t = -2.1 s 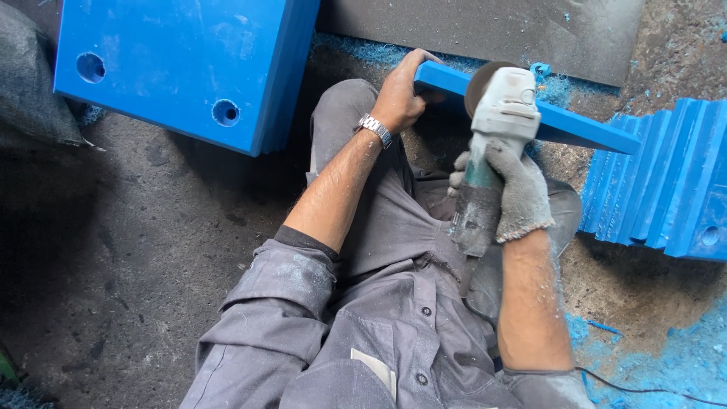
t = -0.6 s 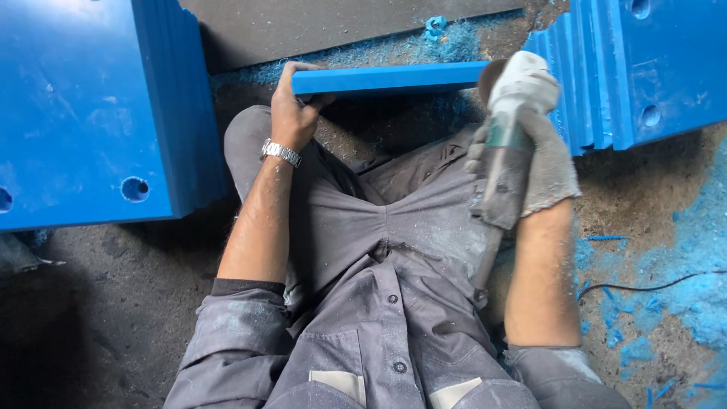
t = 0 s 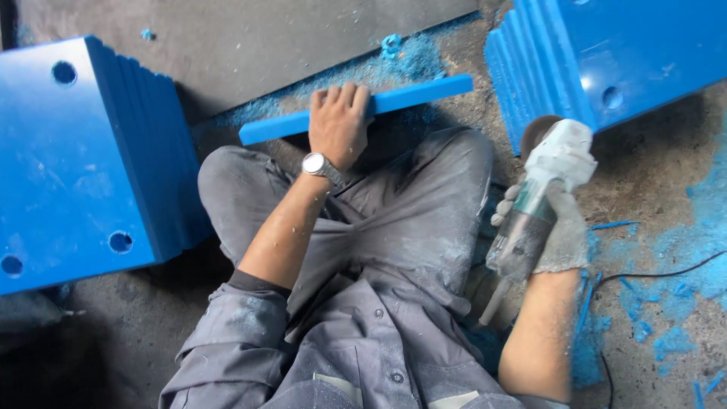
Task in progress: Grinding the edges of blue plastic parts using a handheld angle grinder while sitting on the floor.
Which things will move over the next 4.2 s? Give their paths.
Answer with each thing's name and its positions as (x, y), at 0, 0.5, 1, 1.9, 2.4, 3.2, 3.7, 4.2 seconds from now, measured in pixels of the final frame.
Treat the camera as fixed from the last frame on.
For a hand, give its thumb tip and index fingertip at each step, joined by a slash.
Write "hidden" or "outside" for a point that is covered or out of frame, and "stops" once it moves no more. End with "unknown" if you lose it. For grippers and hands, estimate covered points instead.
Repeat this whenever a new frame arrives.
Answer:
angle grinder: (538, 193) (516, 214) (520, 204) (472, 189) (472, 188) (488, 156) (456, 157) (320, 208)
blue plastic plate with four holes: (358, 110) (302, 100) (334, 55) (330, 109) (331, 118) (344, 113) (344, 110) (351, 103)
left hand: (368, 118)/(365, 93) (399, 86)/(389, 58) (274, 78)/(259, 44) (291, 137)/(267, 112) (297, 144)/(278, 129) (307, 140)/(284, 126) (311, 142)/(285, 127) (307, 135)/(290, 125)
right hand: (556, 181)/(529, 173) (528, 203)/(502, 190) (525, 198)/(505, 178) (475, 183)/(454, 170) (477, 183)/(455, 168) (488, 154)/(472, 140) (452, 158)/(439, 141) (312, 215)/(309, 204)

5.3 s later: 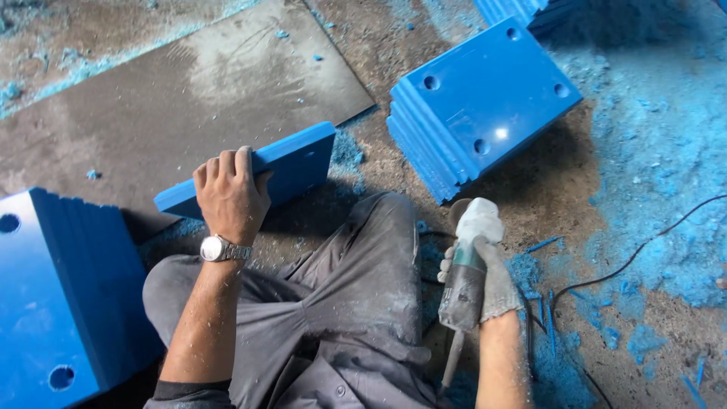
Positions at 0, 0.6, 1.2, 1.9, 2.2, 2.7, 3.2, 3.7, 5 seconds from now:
angle grinder: (469, 259) (468, 265) (449, 261) (407, 230) (418, 235) (449, 246) (485, 263) (495, 237) (482, 211)
blue plastic plate with four holes: (259, 173) (272, 168) (292, 190) (283, 195) (282, 190) (280, 182) (271, 167) (293, 156) (275, 160)
left hand: (266, 174)/(246, 147) (294, 134)/(264, 112) (237, 222)/(219, 209) (251, 227)/(225, 210) (228, 209)/(219, 205) (228, 197)/(206, 200) (283, 162)/(257, 151) (344, 136)/(349, 101) (270, 168)/(258, 140)
right hand: (480, 237)/(459, 240) (473, 246)/(453, 250) (449, 255)/(437, 238) (408, 224)/(399, 216) (423, 229)/(409, 218) (460, 246)/(440, 228) (480, 267)/(490, 252) (471, 243)/(516, 232) (460, 238)/(488, 223)

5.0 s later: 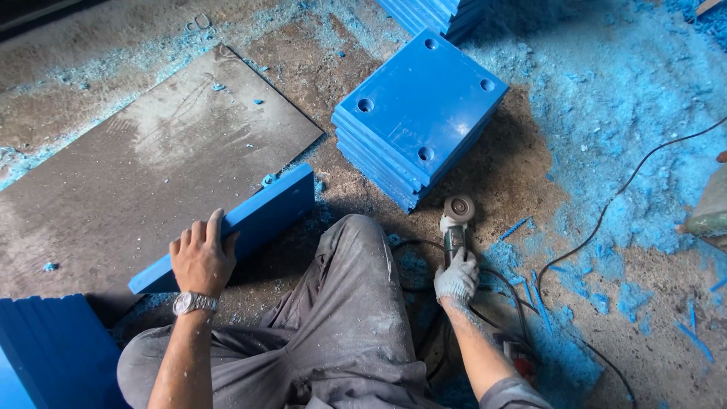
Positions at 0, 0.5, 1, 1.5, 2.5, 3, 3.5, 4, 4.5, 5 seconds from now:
angle grinder: (456, 236) (467, 257) stops
blue plastic plate with four holes: (233, 231) (251, 242) (264, 254) (225, 248) outside outside outside stops
blue plastic plate with four holes: (426, 97) (426, 97) (426, 97) (426, 97) (426, 97) (426, 97) (426, 97) (445, 147) (447, 137) (415, 198)
left hand: (236, 234)/(221, 211) (213, 277)/(178, 269) (178, 295)/(191, 294) (198, 330)/(149, 318) outside outside outside (287, 348)/(278, 334) (334, 334)/(329, 326) (360, 241)/(357, 245)
right hand: (440, 267)/(464, 247) (333, 215)/(349, 200) (340, 197)/(333, 202) (350, 214)/(343, 212) (23, 325)/(51, 276) (32, 311)/(19, 267) (223, 254)/(223, 226) (410, 229)/(430, 202) (417, 214)/(437, 183) (378, 278)/(375, 251)

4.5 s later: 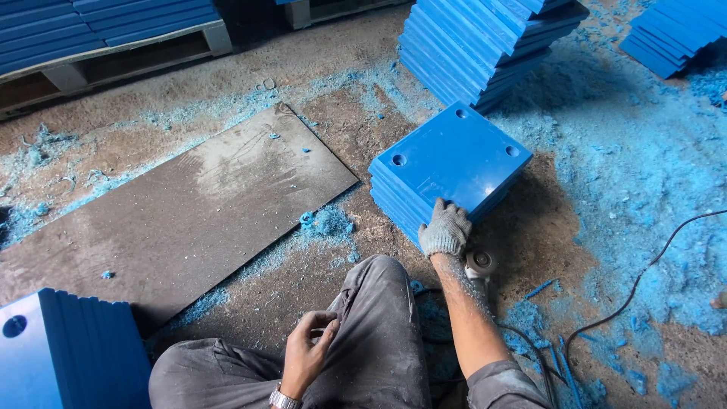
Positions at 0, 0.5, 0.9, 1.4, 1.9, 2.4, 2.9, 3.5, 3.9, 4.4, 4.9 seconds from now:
angle grinder: (479, 278) (479, 278) (479, 278) (479, 278) (479, 278) (479, 278) (479, 278) (481, 280) (480, 280) (474, 298) (466, 264)
blue plastic plate with four holes: (454, 157) (423, 207) (408, 224) (397, 235) (375, 255) (318, 290) (273, 267) (273, 257) (272, 261) (280, 244) (274, 251)
left hand: (337, 324)/(333, 319) (369, 247)/(367, 253) (368, 262)/(367, 271) (357, 273)/(358, 282) (318, 286)/(316, 297) (264, 328)/(265, 332) (239, 297)/(216, 291) (294, 255)/(270, 247) (290, 262)/(271, 250) (285, 250)/(278, 238) (273, 261)/(257, 244)
right hand: (424, 225)/(444, 197) (383, 278)/(382, 253) (394, 289)/(398, 266) (460, 225)/(486, 214) (447, 231)/(459, 241) (381, 254)/(395, 260) (337, 213)/(343, 220) (457, 317)/(484, 316) (460, 305)/(490, 308) (466, 307)/(468, 308) (476, 307)/(457, 280)

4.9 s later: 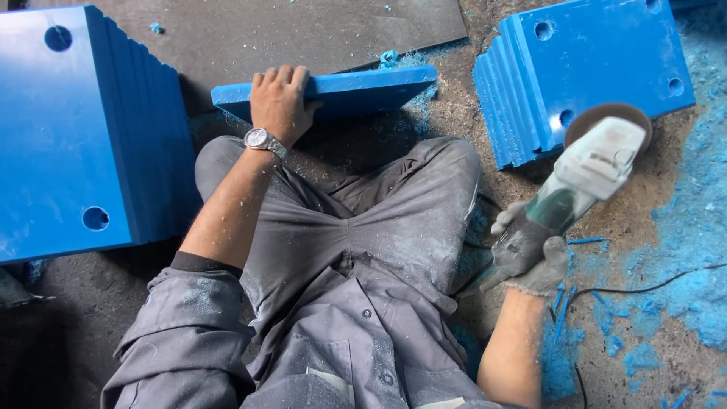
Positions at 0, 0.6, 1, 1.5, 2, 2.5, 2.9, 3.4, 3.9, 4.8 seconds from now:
angle grinder: (562, 195) (465, 122) (462, 116) (380, 111) (467, 116) (471, 110) (450, 107) (319, 119) (412, 115) (277, 126)
blue plastic plate with four holes: (326, 94) (338, 94) (335, 94) (329, 94) (330, 95) (346, 86) (365, 84) (371, 82) (369, 80) (371, 75)
left hand: (318, 107)/(306, 77) (281, 113)/(277, 89) (287, 112)/(276, 88) (281, 109)/(273, 87) (279, 111)/(274, 85) (291, 107)/(247, 87) (310, 106)/(271, 87) (296, 111)/(273, 89) (299, 107)/(269, 88) (291, 109)/(268, 87)
right hand: (550, 244)/(532, 206) (456, 153)/(466, 131) (448, 148)/(474, 122) (373, 158)/(400, 132) (456, 150)/(476, 129) (459, 139)/(478, 116) (442, 138)/(464, 115) (336, 173)/(364, 132) (410, 152)/(437, 126) (312, 172)/(338, 124)

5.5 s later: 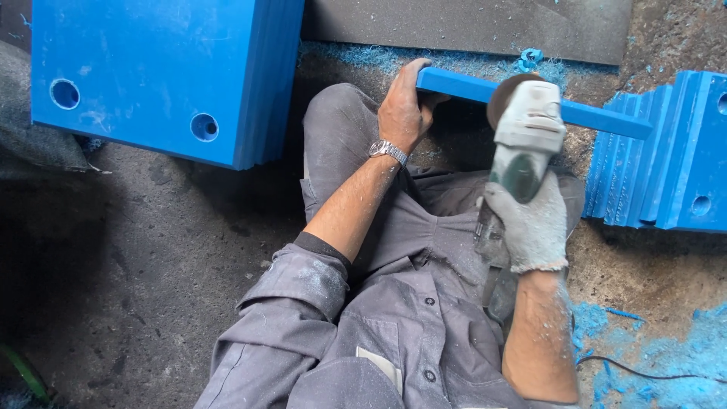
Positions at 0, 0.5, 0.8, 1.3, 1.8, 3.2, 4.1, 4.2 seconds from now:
angle grinder: (521, 157) (465, 145) (509, 171) (666, 257) (641, 307) (656, 246) (584, 201) (552, 190)
blue plastic plate with four holes: (534, 102) (538, 104) (533, 113) (535, 124) (525, 117) (534, 121) (531, 121) (527, 119)
left hand: (436, 95)/(425, 60) (429, 97)/(429, 60) (435, 99)/(429, 64) (444, 104)/(433, 59) (590, 141)/(609, 121) (478, 124)/(474, 91) stops
right hand: (490, 188)/(514, 169) (454, 159)/(454, 136) (506, 177)/(495, 160) (677, 258)/(649, 240) (642, 316)/(634, 288) (653, 260)/(639, 223) (557, 219)/(562, 193) (530, 215)/(542, 189)

